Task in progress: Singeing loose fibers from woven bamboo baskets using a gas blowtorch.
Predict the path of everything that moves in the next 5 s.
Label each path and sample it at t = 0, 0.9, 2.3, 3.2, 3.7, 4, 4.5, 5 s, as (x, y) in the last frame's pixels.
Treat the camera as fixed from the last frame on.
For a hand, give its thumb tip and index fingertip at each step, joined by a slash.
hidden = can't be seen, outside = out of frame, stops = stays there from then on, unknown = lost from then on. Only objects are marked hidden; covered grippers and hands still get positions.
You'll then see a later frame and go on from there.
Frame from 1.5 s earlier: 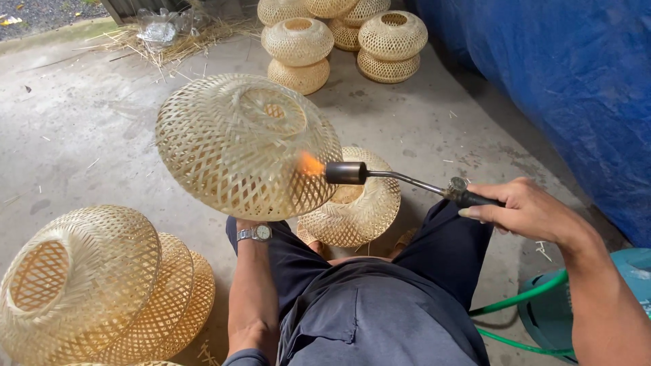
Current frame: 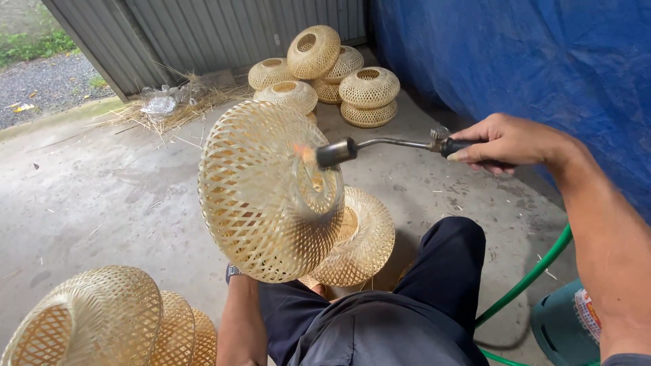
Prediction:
woven bamboo basket: (271, 191) (285, 191) (248, 166) (262, 174) (261, 181) (282, 188) (284, 197) (247, 168)
gas blowtorch: (402, 143) (388, 137) (392, 181) (373, 148) (402, 147) (377, 114) (390, 115) (421, 158)
green gas hose: (529, 278) (529, 267) (511, 290) (501, 266) (510, 276) (505, 255) (513, 262) (522, 291)
left hand: (227, 202)/(246, 188) (235, 200)/(253, 194) (212, 200)/(232, 187) (216, 203)/(237, 189) (221, 204)/(242, 193) (226, 203)/(246, 194) (229, 202)/(248, 192) (234, 200)/(255, 193)
right hand: (452, 155)/(441, 149) (452, 152)/(443, 141) (440, 205)/(440, 183) (416, 170)/(419, 151) (443, 174)/(446, 159) (431, 142)/(429, 123) (445, 142)/(438, 130) (469, 184)/(464, 182)

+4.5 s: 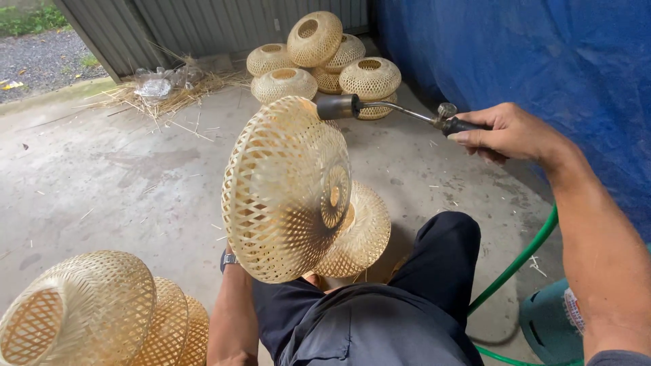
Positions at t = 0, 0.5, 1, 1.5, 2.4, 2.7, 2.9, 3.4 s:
woven bamboo basket: (286, 189) (250, 158) (292, 183) (263, 174) (288, 185) (286, 181) (276, 177) (272, 170)
gas blowtorch: (402, 110) (429, 155) (402, 111) (385, 191) (409, 118) (397, 137) (408, 151) (405, 194)
green gas hose: (519, 262) (523, 291) (511, 263) (500, 296) (511, 260) (511, 266) (512, 280) (512, 301)
left hand: (230, 191)/(250, 182) (235, 189)/(257, 183) (241, 186)/(257, 179) (224, 191)/(237, 168) (235, 196)/(256, 184) (245, 207)/(261, 197) (244, 206)/(262, 197) (244, 200)/(264, 192)
right hand: (456, 139)/(449, 127) (476, 184)/(470, 181) (449, 141)/(445, 139) (434, 214)/(428, 203) (453, 147)/(447, 149) (447, 163)/(448, 143) (451, 174)/(452, 162) (453, 208)/(450, 194)

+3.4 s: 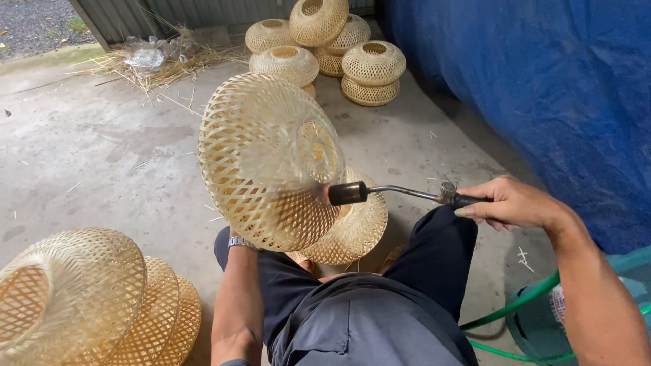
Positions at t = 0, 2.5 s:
woven bamboo basket: (271, 162) outside
left hand: (241, 192)/(261, 184) outside

